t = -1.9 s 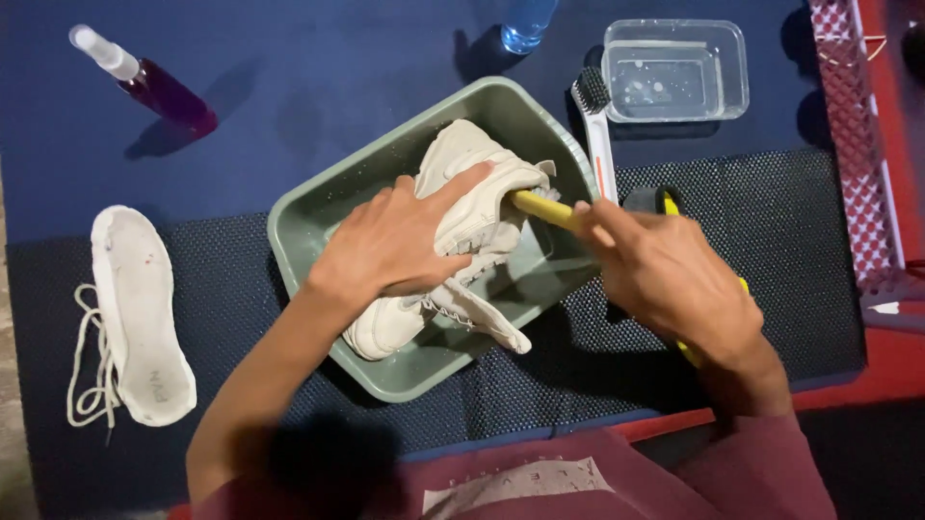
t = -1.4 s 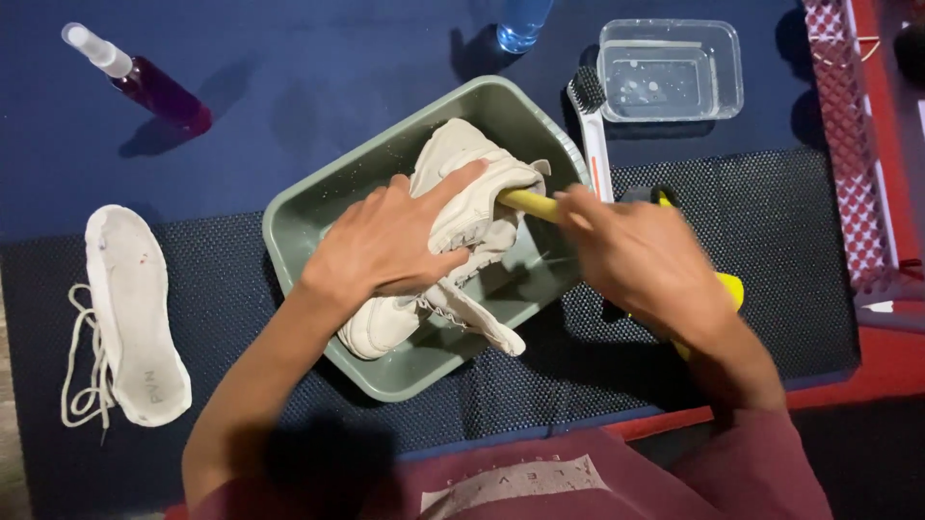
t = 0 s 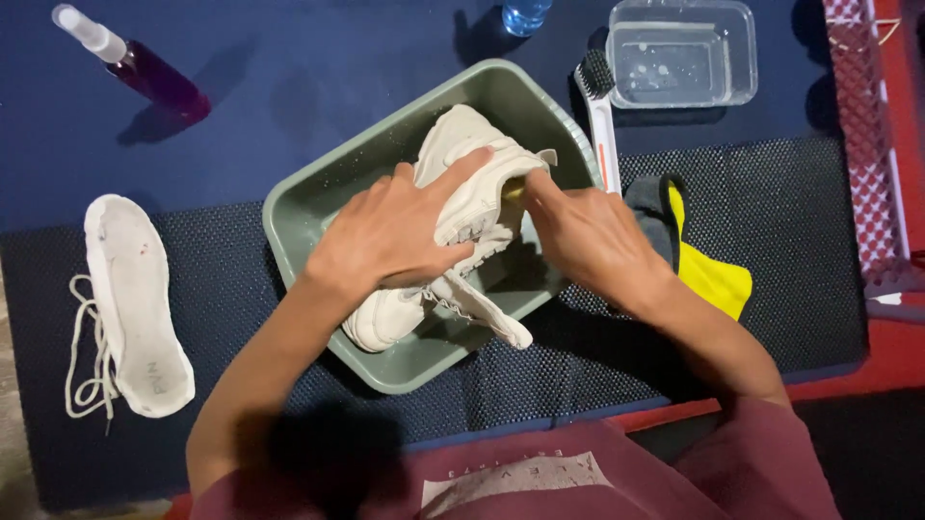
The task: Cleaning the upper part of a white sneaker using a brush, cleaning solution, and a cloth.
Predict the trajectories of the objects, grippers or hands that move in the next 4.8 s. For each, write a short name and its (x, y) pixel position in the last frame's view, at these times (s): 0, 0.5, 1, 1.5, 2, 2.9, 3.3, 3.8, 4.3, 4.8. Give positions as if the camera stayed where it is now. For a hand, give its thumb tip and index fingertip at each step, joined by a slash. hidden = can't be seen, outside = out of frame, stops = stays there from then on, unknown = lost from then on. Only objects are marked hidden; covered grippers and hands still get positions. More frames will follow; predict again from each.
yellow-handled brush: (520, 194) (547, 215) (555, 214) (539, 217) (534, 215) (539, 255) (520, 241) (531, 233) (534, 242) (529, 218)
right hand: (535, 211)/(541, 197) (566, 241)/(565, 222) (569, 235)/(557, 204) (546, 237)/(544, 210) (540, 235)/(537, 211) (552, 278)/(538, 242) (546, 263)/(531, 235) (553, 257)/(535, 228) (551, 261)/(531, 232) (550, 244)/(534, 212)

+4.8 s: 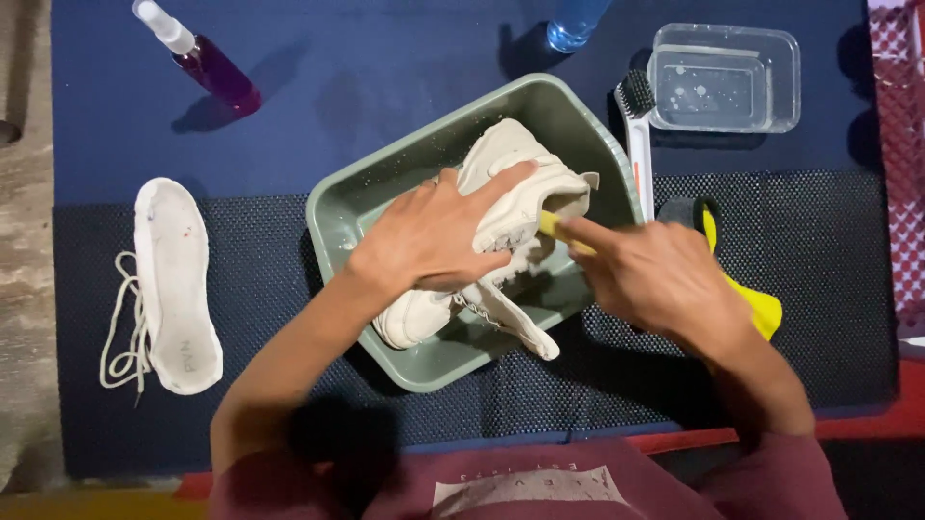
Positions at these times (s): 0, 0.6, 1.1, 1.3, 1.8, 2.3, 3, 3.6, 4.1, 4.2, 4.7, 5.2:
yellow-handled brush: (564, 233) (582, 237) (553, 220) (583, 242) (580, 230) (577, 211) (598, 223) (596, 222) (580, 207) (598, 222) (580, 208) (573, 204)
right hand: (583, 259)/(569, 227) (599, 264)/(581, 243) (597, 261)/(564, 227) (602, 268)/(606, 260) (607, 251)/(610, 246) (600, 236)/(610, 224) (602, 231)/(618, 225) (602, 235)/(616, 235) (594, 228)/(609, 227) (609, 237)/(622, 240) (592, 224)/(610, 221) (601, 229)/(620, 220)

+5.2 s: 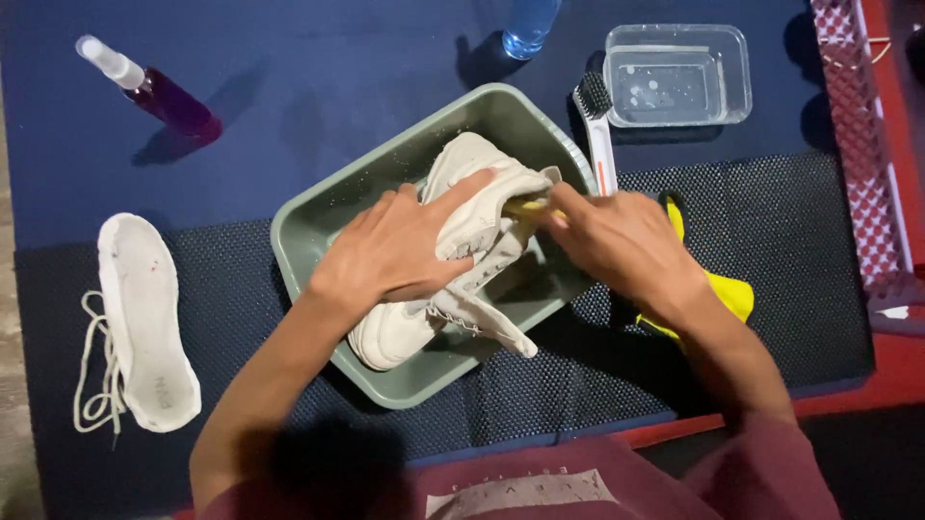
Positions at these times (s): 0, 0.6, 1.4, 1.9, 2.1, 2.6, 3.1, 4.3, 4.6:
yellow-handled brush: (538, 208) (553, 218) (544, 217) (560, 207) (593, 208) (596, 202) (587, 211) (557, 207) (563, 212)
right hand: (567, 230)/(584, 220) (575, 226)/(583, 220) (568, 221)/(587, 218) (575, 218)/(597, 216) (596, 210)/(610, 203) (596, 204)/(607, 187) (587, 209)/(607, 208) (577, 197)/(596, 187) (576, 206)/(601, 201)

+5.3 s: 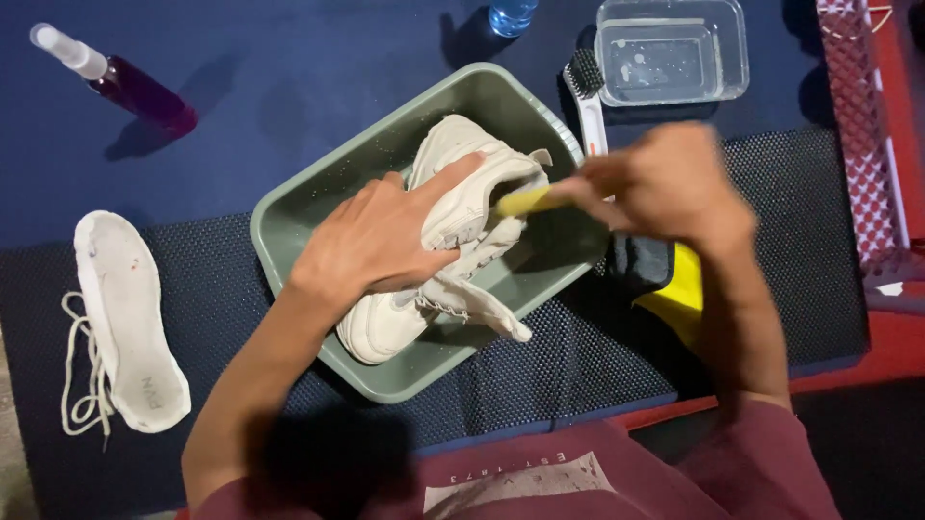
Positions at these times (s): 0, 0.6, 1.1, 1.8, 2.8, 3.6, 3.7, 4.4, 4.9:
yellow-handled brush: (549, 196) (575, 177) (560, 188) (547, 190) (599, 174) (579, 179) (565, 186) (590, 177) (564, 186)
right hand: (572, 184)/(596, 171) (577, 180)/(611, 172) (572, 189)/(602, 179) (571, 187)/(597, 173) (592, 184)/(612, 168) (578, 189)/(601, 172) (577, 188)/(608, 171) (592, 185)/(611, 167) (564, 198)/(599, 184)

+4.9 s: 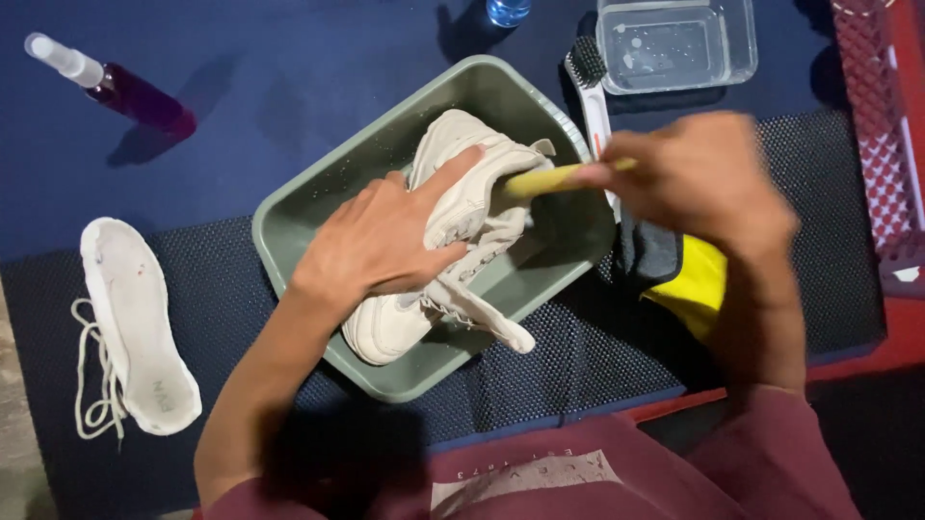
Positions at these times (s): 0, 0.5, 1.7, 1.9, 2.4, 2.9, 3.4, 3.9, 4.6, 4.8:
yellow-handled brush: (568, 178) (536, 191) (554, 205) (530, 181) (529, 186) (546, 183) (554, 201) (563, 208) (566, 206) (538, 197)
right hand: (568, 190)/(604, 175) (557, 200)/(566, 214) (573, 217)/(576, 204) (553, 200)/(561, 193) (558, 213)/(557, 196) (569, 203)/(571, 195) (568, 212)/(580, 203) (579, 215)/(596, 213) (575, 213)/(586, 215) (554, 204)/(563, 198)

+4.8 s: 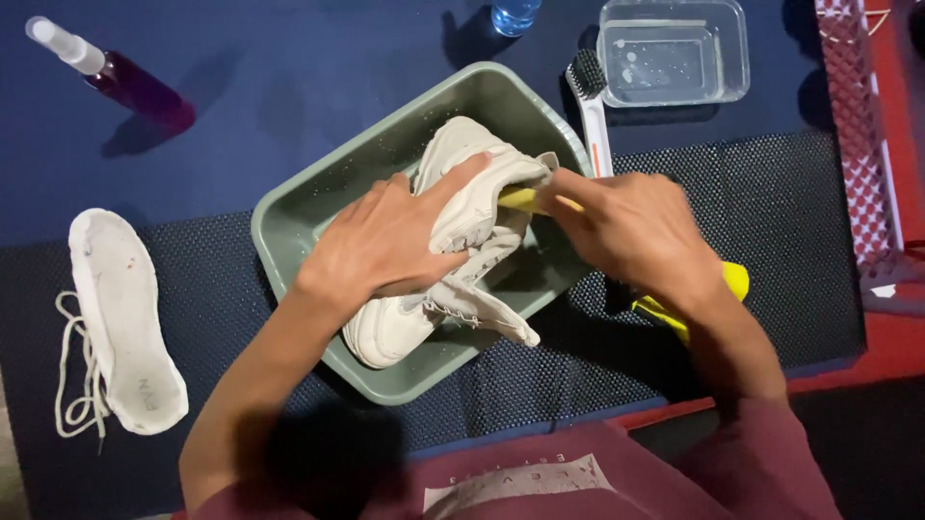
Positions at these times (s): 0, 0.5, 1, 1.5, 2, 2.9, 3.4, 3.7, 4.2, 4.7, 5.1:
yellow-handled brush: (541, 201) (536, 193) (579, 180) (571, 211) (534, 191) (526, 193) (527, 214) (530, 205) (529, 212) (564, 219) (532, 189)
left hand: (475, 254)/(490, 151) (476, 252)/(490, 149) (472, 249)/(484, 145) (474, 254)/(487, 149) (472, 250)/(484, 146) (479, 251)/(477, 143) stops
right hand: (556, 208)/(565, 203) (553, 199)/(572, 197) (605, 193)/(610, 191) (576, 212)/(582, 212) (543, 209)/(556, 206) (548, 213)/(545, 196) (541, 223)/(552, 209) (538, 215)/(547, 199) (539, 225)/(551, 211) (564, 234)/(562, 217) (547, 212)/(551, 203)

